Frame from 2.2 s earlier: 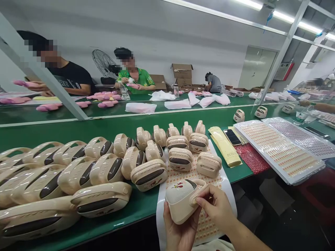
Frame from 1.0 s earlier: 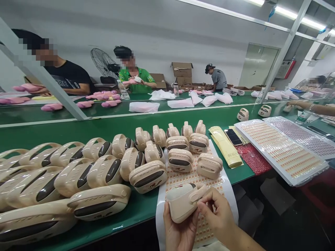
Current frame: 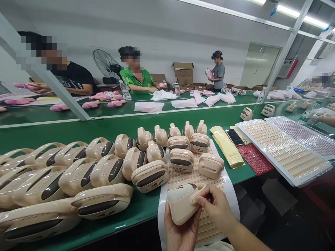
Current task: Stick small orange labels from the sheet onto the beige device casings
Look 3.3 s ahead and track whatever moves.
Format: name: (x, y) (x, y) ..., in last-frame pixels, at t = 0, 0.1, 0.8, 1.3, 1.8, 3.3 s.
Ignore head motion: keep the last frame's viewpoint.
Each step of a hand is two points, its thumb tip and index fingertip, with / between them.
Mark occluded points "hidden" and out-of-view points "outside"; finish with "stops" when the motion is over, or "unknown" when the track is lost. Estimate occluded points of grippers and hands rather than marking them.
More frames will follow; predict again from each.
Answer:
beige device casing: (186, 202) (186, 202) (185, 205) (172, 204) (178, 204) (194, 218)
left hand: (172, 204)/(182, 190) (171, 205)/(182, 190) (172, 204)/(182, 192) (157, 210)/(170, 190) (162, 208)/(174, 191) (199, 236)/(193, 199)
right hand: (196, 197)/(197, 201) (196, 197)/(198, 201) (196, 200)/(199, 192) (233, 200)/(231, 193) (227, 200)/(226, 201) (197, 205)/(196, 209)

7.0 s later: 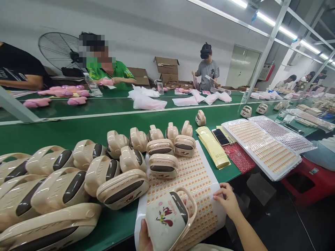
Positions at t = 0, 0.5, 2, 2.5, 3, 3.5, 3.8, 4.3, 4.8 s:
beige device casing: (169, 220) (175, 204) (176, 207) (162, 214) (163, 216) (167, 213) (181, 216) stops
left hand: (141, 223)/(153, 207) (159, 202)/(168, 193) (169, 205)/(175, 188) (147, 213)/(152, 198) (143, 216)/(158, 200) (139, 222)/(156, 200) (186, 238)/(170, 198) (188, 239)/(177, 203) (189, 245)/(176, 203)
right hand: (214, 194)/(215, 195) (190, 202)/(192, 202) (185, 202)/(185, 198) (221, 188)/(221, 181) (210, 188)/(207, 179) (210, 188)/(211, 187) (204, 191)/(207, 191) (185, 210)/(184, 209) (186, 215)/(183, 212)

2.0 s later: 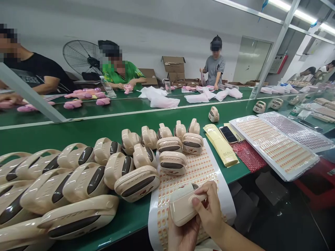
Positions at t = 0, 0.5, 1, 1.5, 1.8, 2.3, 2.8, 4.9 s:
beige device casing: (186, 204) (171, 209) (172, 212) (177, 209) (191, 213) (192, 216) (192, 215) (211, 114)
white sheet of orange labels: (191, 193) (191, 193) (192, 191) (192, 190) (190, 190) (190, 190) (190, 190) (189, 185)
left hand: (179, 201)/(184, 184) (158, 207)/(163, 193) (155, 209)/(169, 196) (152, 215)/(166, 195) (196, 234)/(179, 194) (198, 235)/(187, 200) (199, 241)/(186, 200) unknown
right hand: (194, 199)/(194, 195) (229, 187)/(229, 180) (218, 187)/(215, 177) (218, 186)/(220, 185) (213, 189)/(215, 189) (194, 207)/(194, 206) (195, 212)/(192, 209) (205, 184)/(201, 172)

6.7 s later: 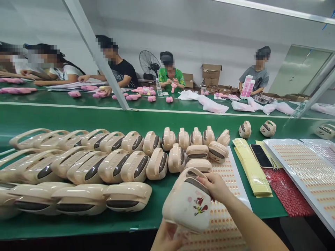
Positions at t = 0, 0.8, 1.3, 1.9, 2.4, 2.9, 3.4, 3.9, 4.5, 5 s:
beige device casing: (187, 202) (190, 207) (194, 209) (206, 224) (204, 223) (207, 229) (197, 222) (197, 223) (198, 226) outside
white sheet of orange labels: (215, 201) (215, 201) (212, 208) (214, 215) (214, 215) (214, 215) (214, 215) (214, 215) (210, 203) (210, 203)
right hand: (196, 178)/(200, 190) (249, 244)/(245, 224) (253, 233)/(253, 235) (220, 225)/(220, 227) (215, 222)/(216, 227) (231, 216)/(233, 204) outside/(236, 242) (244, 250)/(243, 248) (268, 241)/(268, 241) (212, 238)/(212, 240)

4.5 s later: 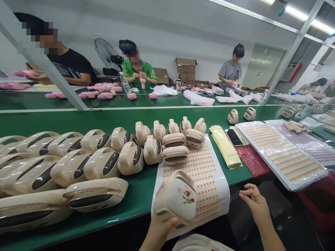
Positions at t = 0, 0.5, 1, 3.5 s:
beige device casing: (176, 198) (189, 213) (190, 214) hidden
left hand: (172, 218)/(167, 186) (192, 237)/(183, 198) (193, 237)/(182, 197) unknown
right hand: (237, 195)/(238, 197) (188, 202)/(189, 204) (192, 201)/(191, 205) (200, 169)/(204, 172)

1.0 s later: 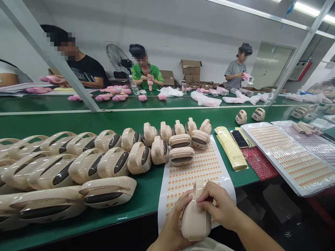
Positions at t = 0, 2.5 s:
right hand: (199, 203)/(197, 207) (207, 171)/(210, 174)

